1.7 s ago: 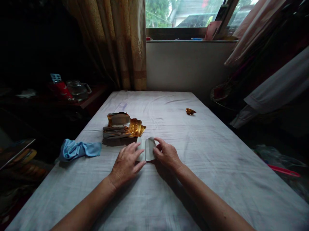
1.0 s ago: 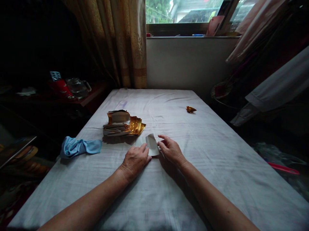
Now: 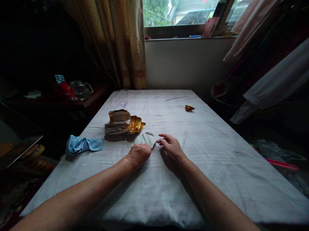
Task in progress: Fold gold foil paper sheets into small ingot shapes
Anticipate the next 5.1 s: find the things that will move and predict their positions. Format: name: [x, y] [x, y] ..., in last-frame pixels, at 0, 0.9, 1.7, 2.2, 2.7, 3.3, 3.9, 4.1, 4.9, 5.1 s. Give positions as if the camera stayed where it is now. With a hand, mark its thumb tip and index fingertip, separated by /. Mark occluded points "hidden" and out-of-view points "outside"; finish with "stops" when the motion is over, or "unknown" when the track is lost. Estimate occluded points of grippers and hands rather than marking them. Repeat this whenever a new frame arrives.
gold foil paper sheet with white back: [146, 140] [152, 144] [152, 143] [148, 142] [147, 143] [147, 146] [147, 148] [147, 149] [147, 146] [149, 146]
left hand: [148, 147]/[147, 152] [142, 141]/[144, 141] [146, 142]/[144, 144] [148, 142]/[148, 141] [151, 148]/[150, 146] [145, 149]/[143, 148] [143, 143]/[143, 145] [143, 142]/[143, 139] [143, 154]/[144, 154] [141, 154]/[143, 147]
right hand: [160, 139]/[157, 136] [160, 142]/[158, 135] [161, 141]/[159, 141] [156, 148]/[149, 143] [151, 156]/[146, 151] [154, 155]/[152, 150] [156, 156]/[154, 156] [155, 158]/[154, 158] [156, 152]/[154, 153] [159, 148]/[159, 151]

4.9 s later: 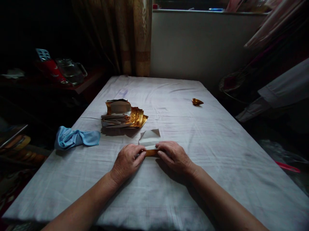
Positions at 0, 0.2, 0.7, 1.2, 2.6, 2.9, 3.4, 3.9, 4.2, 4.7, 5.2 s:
left hand: [144, 152]/[146, 152] [143, 151]/[144, 144] [146, 154]/[150, 149] [155, 170]/[156, 154] [156, 171]/[155, 153] [156, 170]/[155, 152] stops
right hand: [160, 151]/[158, 152] [162, 146]/[162, 149] [160, 146]/[161, 149] [160, 146]/[161, 148] [166, 144]/[163, 143] [161, 154]/[157, 151] [161, 157]/[156, 149] [164, 149]/[163, 146] [163, 149]/[162, 148] stops

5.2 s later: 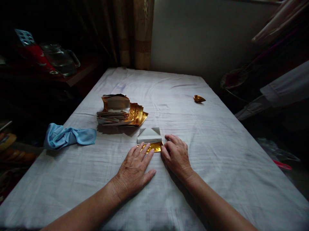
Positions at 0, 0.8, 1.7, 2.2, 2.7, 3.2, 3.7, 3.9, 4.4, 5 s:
left hand: [154, 170]/[153, 151] [153, 170]/[153, 151] [141, 147]/[138, 149] [141, 146]/[137, 148] [140, 146]/[139, 144] [145, 149]/[142, 145] [145, 150]/[141, 145] [142, 151]/[141, 145] [153, 149]/[142, 143] [136, 151]/[137, 145]
right hand: [163, 146]/[163, 150] [158, 150]/[154, 144] [159, 145]/[160, 147] [157, 143]/[161, 146] [159, 143]/[161, 143] [156, 145]/[160, 146] [155, 149]/[161, 146] [161, 148]/[164, 146] [162, 148]/[165, 148] [163, 147]/[164, 145]

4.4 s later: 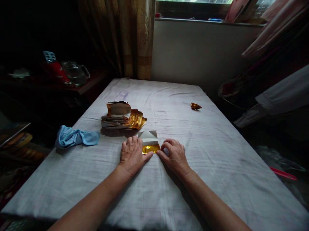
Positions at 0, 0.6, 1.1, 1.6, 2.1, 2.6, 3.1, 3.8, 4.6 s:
gold foil paper sheet with white back: [149, 142] [144, 143] [145, 143] [145, 145] [147, 146] [145, 147] [155, 155] [162, 153] [157, 151]
left hand: [151, 152]/[141, 146] [135, 152]/[136, 148] [130, 142]/[133, 139] [135, 140]/[135, 136] [138, 140]/[137, 136] [136, 143]/[135, 143] [146, 166]/[149, 156] [155, 171]/[157, 158] [150, 155]/[153, 143]
right hand: [159, 150]/[162, 151] [160, 150]/[161, 148] [160, 152]/[156, 145] [160, 154]/[158, 156] [164, 149]/[161, 153] [159, 156]/[150, 150] [165, 155]/[162, 155] [172, 155]/[166, 153] [161, 157]/[157, 149]

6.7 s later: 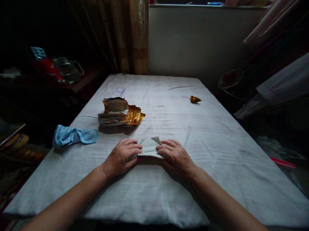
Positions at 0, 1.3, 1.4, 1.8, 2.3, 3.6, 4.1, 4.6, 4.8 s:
left hand: [138, 156]/[142, 155] [135, 153]/[141, 149] [135, 153]/[141, 148] [139, 147]/[142, 141] [143, 142]/[144, 142] [140, 166]/[146, 155] [145, 149]/[142, 148] stops
right hand: [160, 158]/[157, 156] [151, 156]/[151, 150] [150, 155]/[151, 150] [156, 145]/[153, 147] [156, 147]/[154, 147] [157, 162]/[155, 148] [162, 149]/[160, 146] [161, 144]/[162, 146] [160, 145]/[162, 147]

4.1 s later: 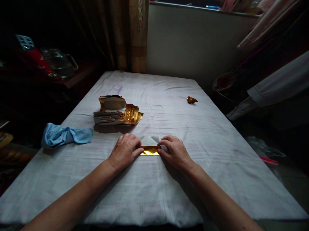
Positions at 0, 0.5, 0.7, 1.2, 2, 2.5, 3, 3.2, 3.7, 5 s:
gold foil paper sheet with white back: [150, 146] [150, 146] [149, 145] [150, 145] [151, 145] [148, 143] [147, 145] [148, 145] [148, 145] [157, 136]
left hand: [142, 149]/[139, 148] [141, 147]/[138, 149] [141, 147]/[138, 149] [142, 149]/[143, 148] [142, 151]/[142, 148] [149, 160]/[152, 152] [136, 168]/[140, 154] [136, 168]/[140, 154] [136, 170]/[140, 154] [144, 142]/[150, 139]
right hand: [159, 148]/[157, 146] [159, 144]/[160, 146] [158, 145]/[159, 146] [152, 149]/[156, 148] [166, 148]/[164, 145] [150, 168]/[149, 149] [148, 168]/[149, 149] [140, 173]/[141, 150] [155, 170]/[155, 149] [156, 146]/[153, 146]

